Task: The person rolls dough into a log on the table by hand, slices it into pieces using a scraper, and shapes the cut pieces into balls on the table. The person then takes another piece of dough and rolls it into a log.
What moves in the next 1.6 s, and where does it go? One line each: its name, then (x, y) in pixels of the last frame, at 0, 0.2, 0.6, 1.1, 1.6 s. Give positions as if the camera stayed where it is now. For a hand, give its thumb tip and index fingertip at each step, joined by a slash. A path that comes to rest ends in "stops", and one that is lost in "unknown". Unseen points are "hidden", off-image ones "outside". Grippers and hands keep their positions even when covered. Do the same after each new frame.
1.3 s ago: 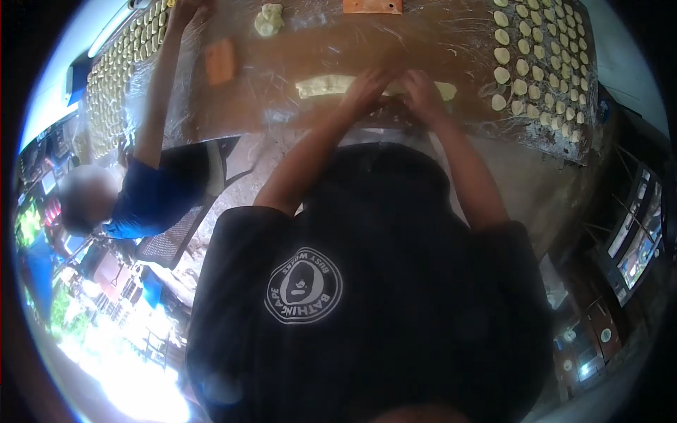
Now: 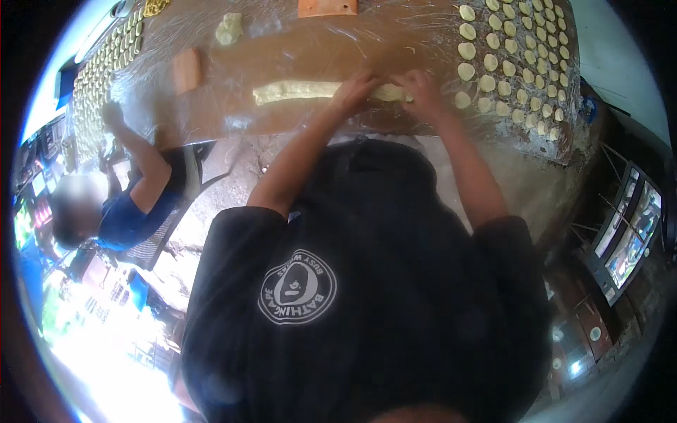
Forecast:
left hand: (379, 104)/(384, 83) (378, 102)/(383, 82) (381, 100)/(388, 83) (319, 101)/(321, 71) (261, 101)/(260, 83)
right hand: (405, 102)/(399, 84) (406, 100)/(401, 83) (410, 103)/(409, 84) (344, 102)/(343, 72) (286, 98)/(282, 80)

